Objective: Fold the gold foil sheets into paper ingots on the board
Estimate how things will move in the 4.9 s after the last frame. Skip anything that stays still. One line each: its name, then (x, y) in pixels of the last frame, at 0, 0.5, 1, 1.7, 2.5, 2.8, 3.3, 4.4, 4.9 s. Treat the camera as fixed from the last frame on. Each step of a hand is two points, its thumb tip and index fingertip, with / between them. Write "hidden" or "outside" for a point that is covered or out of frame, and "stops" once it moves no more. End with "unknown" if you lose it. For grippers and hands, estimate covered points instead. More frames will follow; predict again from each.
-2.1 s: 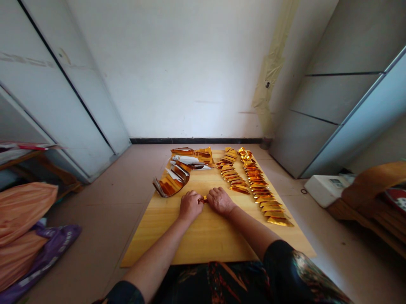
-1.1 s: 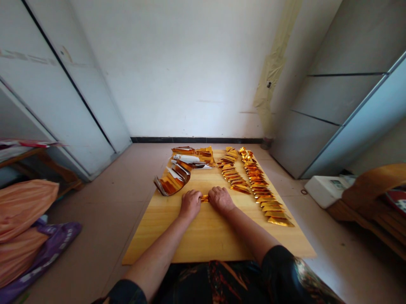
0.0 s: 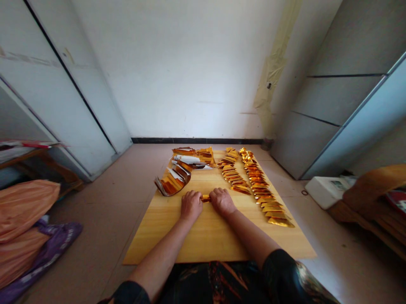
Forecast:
folded gold foil ingot: (206, 198) (205, 198) (205, 199) (205, 198) (206, 198) (207, 198) (208, 198) (225, 200) (240, 194)
left hand: (199, 199)/(201, 199) (202, 199)/(200, 201) (203, 199)/(201, 199) (203, 199)/(200, 198) (200, 197)/(200, 196) (201, 197)/(201, 196) (203, 201)/(203, 195) (214, 202)/(215, 198) (215, 202)/(216, 201)
right hand: (211, 197)/(211, 198) (209, 198)/(210, 199) (209, 196)/(211, 197) (207, 196)/(211, 195) (213, 194)/(213, 194) (213, 194)/(213, 193) (214, 198)/(212, 196) (232, 198)/(231, 201) (244, 193)/(243, 196)

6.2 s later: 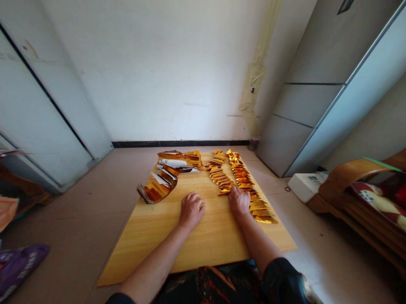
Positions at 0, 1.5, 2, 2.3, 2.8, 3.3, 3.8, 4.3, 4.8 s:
gold foil sheet with white back: hidden hidden hidden hidden hidden (146, 192) (192, 198) (195, 211) (196, 212)
left hand: (202, 206)/(204, 204) (167, 194)/(163, 195) (160, 195)/(164, 199) (157, 195)/(160, 200) (158, 194)/(160, 201) (159, 195)/(160, 200) (185, 199)/(186, 198) (188, 213)/(185, 193) (191, 223)/(194, 210)
right hand: (234, 192)/(232, 193) (203, 209)/(203, 212) (203, 210)/(203, 211) (203, 210)/(203, 212) (203, 209)/(203, 212) (203, 209)/(203, 212) (199, 206)/(197, 194) (204, 205)/(205, 188) (204, 205)/(202, 202)

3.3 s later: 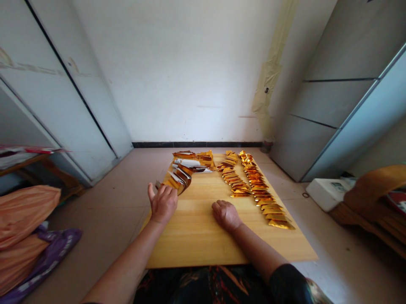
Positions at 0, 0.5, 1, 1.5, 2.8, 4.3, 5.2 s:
gold foil sheet with white back: (164, 188) (206, 196) (208, 210) (208, 210) (210, 207) (208, 202) (210, 203)
left hand: (175, 192)/(175, 197) (199, 197)/(200, 196) (201, 211)/(199, 192) (204, 220)/(207, 209) (205, 220)/(209, 217) (204, 203)/(202, 192) (207, 199)/(208, 200)
right hand: (216, 208)/(215, 211) (212, 205)/(210, 193) (217, 205)/(218, 188) (216, 204)/(214, 202) (223, 225)/(214, 210) (216, 199)/(215, 196) (216, 204)/(215, 203)

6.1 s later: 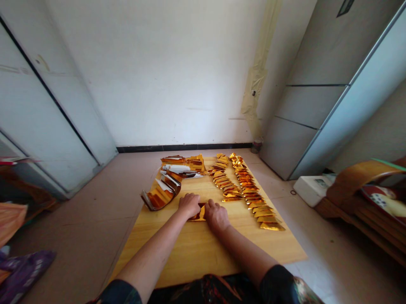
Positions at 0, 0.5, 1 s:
gold foil sheet with white back: (200, 212) (200, 214) (206, 204)
left hand: (197, 212)/(199, 206) (200, 209)/(197, 211) (201, 199)/(200, 202)
right hand: (206, 214)/(207, 209) (210, 210)/(208, 212) (212, 198)/(213, 198)

